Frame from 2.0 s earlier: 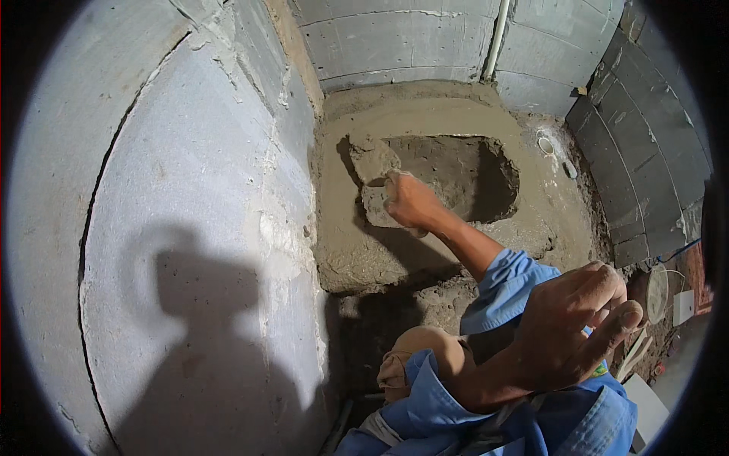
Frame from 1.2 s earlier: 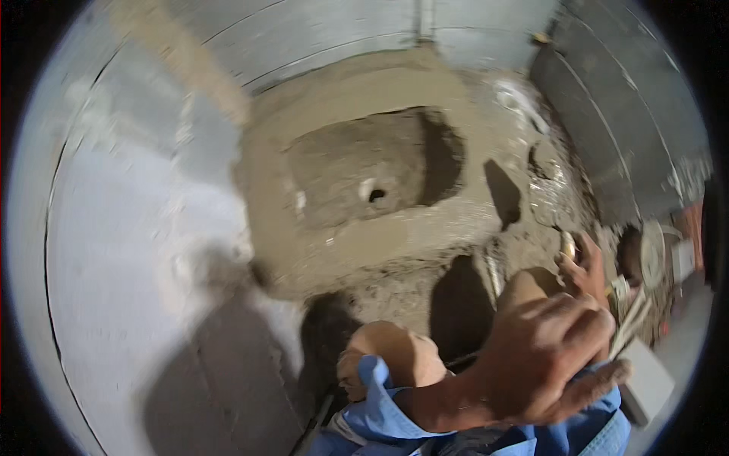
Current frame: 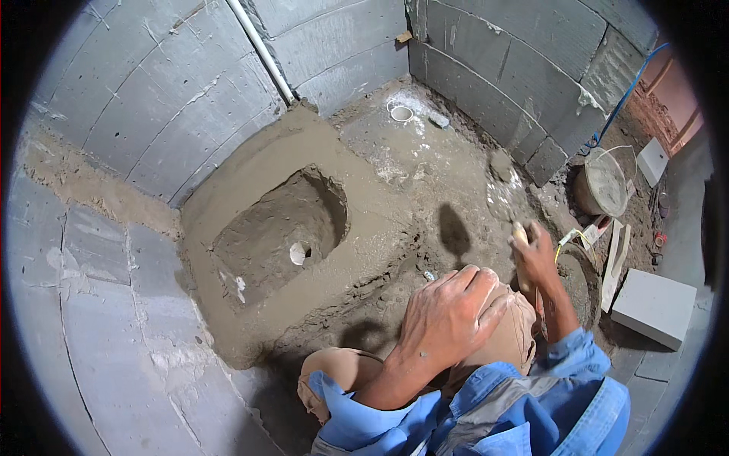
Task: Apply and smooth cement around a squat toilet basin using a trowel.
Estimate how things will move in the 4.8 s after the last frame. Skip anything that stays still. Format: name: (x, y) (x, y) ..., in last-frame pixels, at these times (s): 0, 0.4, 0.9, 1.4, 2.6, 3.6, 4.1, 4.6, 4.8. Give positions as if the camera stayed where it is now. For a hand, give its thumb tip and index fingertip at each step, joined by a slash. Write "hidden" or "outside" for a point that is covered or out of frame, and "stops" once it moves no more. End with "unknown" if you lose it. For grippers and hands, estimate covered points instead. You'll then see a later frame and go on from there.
wooden-handled trowel: (508, 199) (499, 193) (304, 231) (274, 243) (282, 265) (267, 265) (374, 169) (339, 189) (267, 259)
left hand: (505, 303)/(492, 282) (500, 317)/(485, 296) (383, 415)/(370, 361) (259, 367)/(282, 323) (270, 386)/(306, 336) (313, 384)/(326, 338) (337, 375)/(341, 323) (365, 362)/(360, 311) (340, 360)/(341, 317)
right hand: (511, 237)/(516, 230) (497, 222)/(505, 226) (340, 238)/(339, 220) (296, 240)/(297, 235) (310, 262)/(307, 262) (297, 267)/(289, 262) (414, 201)/(414, 195) (386, 216)/(376, 194) (297, 259)/(300, 254)

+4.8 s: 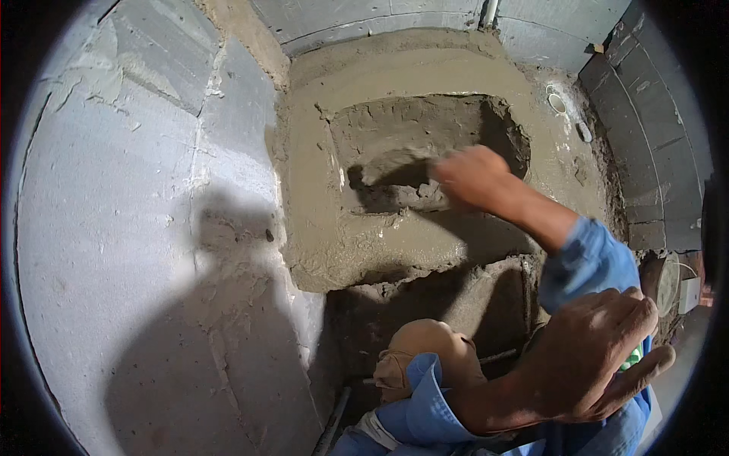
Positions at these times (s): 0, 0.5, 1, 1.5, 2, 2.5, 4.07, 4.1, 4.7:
wooden-handled trowel: (410, 163) (353, 153) (366, 156) (403, 186) (365, 202) (357, 207) (433, 159) (433, 157) (415, 181)
left hand: (653, 355)/(646, 314) (637, 397)/(630, 352) (621, 416)/(618, 373) (619, 425)/(612, 392) (616, 442)/(608, 400) outside/(595, 412) (640, 386)/(619, 334) (640, 387)/(618, 333) (639, 394)/(622, 333)
right hand: (453, 184)/(453, 179) (388, 180)/(389, 176) (409, 185)/(411, 183) (435, 192)/(443, 200) (378, 182)/(372, 209) (356, 184)/(352, 197) (464, 167)/(465, 161) (463, 165)/(465, 160) (450, 182)/(452, 178)

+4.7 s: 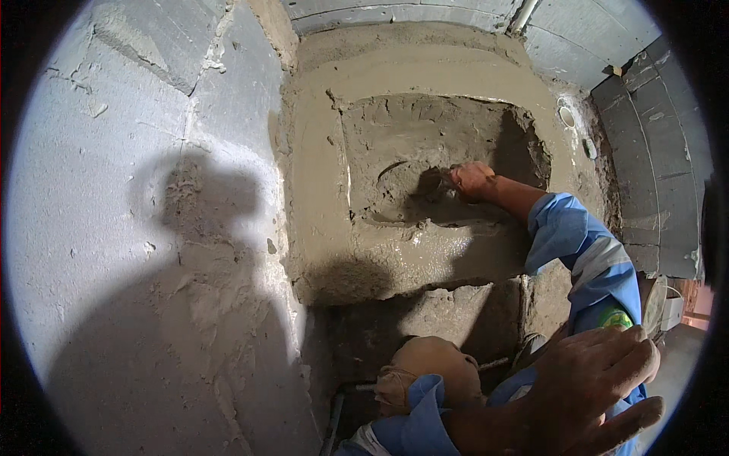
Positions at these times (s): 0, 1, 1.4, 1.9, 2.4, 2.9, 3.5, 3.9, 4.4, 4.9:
wooden-handled trowel: (421, 182) (463, 160) (626, 239) (469, 170) (449, 173) (455, 185) (417, 185) (409, 192) (410, 197) (618, 166)
right hand: (457, 188)/(460, 183) (518, 196)/(513, 183) (629, 256)/(633, 239) (516, 180)/(513, 175) (480, 175)/(481, 175) (487, 188)/(484, 178) (456, 188)/(456, 180) (451, 205)/(438, 189) (464, 198)/(448, 185) (642, 214)/(620, 205)

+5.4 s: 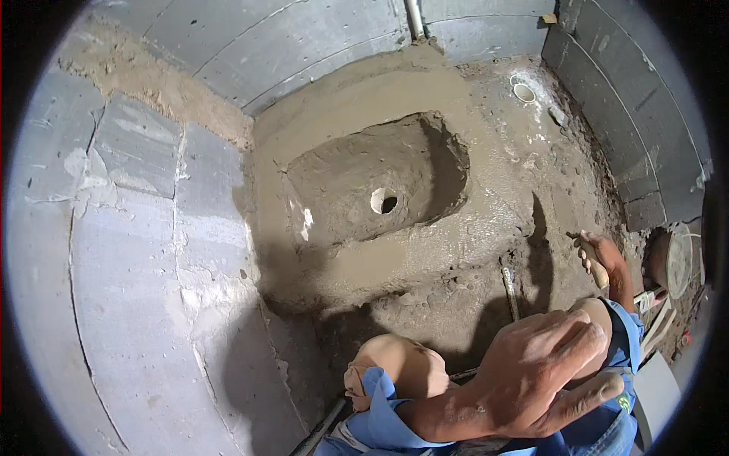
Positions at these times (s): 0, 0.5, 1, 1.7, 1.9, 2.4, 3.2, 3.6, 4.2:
wooden-handled trowel: (572, 228) (602, 207) (612, 204) (583, 201) (591, 175) (313, 166) (317, 151) (285, 187) (444, 89)
left hand: (609, 384)/(597, 336) (620, 373)/(612, 344) (623, 350)/(605, 330) (595, 354)/(595, 332) (603, 371)/(603, 347) (523, 387)/(526, 358) (389, 435)/(427, 403) (375, 436)/(415, 399) outside/(430, 418)
right hand: (585, 231)/(580, 246) (603, 224)/(598, 234) (604, 231)/(604, 240) (583, 234)/(584, 239) (590, 220)/(589, 217) (340, 178)/(348, 164) (335, 150)/(339, 150) (302, 182)/(315, 181) (450, 106)/(454, 112)

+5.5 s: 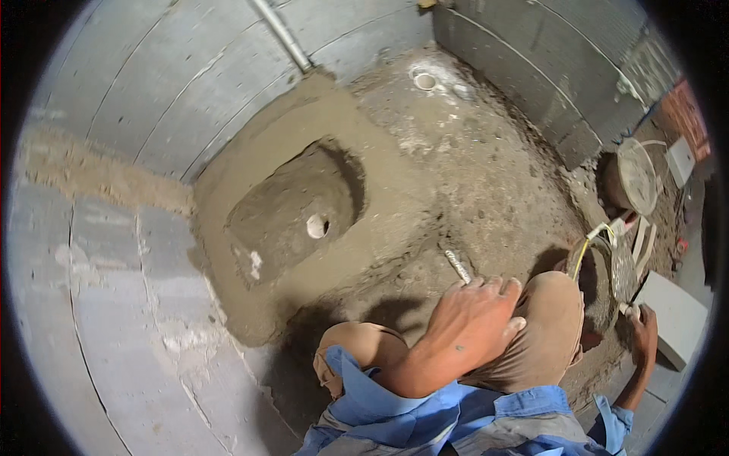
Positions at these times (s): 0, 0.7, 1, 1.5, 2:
left hand: (522, 322)/(511, 288) (507, 290)/(475, 272) outside/(315, 455) outside outside
right hand: (631, 310)/(633, 309) (600, 282)/(605, 276) (593, 205)/(594, 196) (510, 224)/(508, 206) (556, 307)/(552, 294)

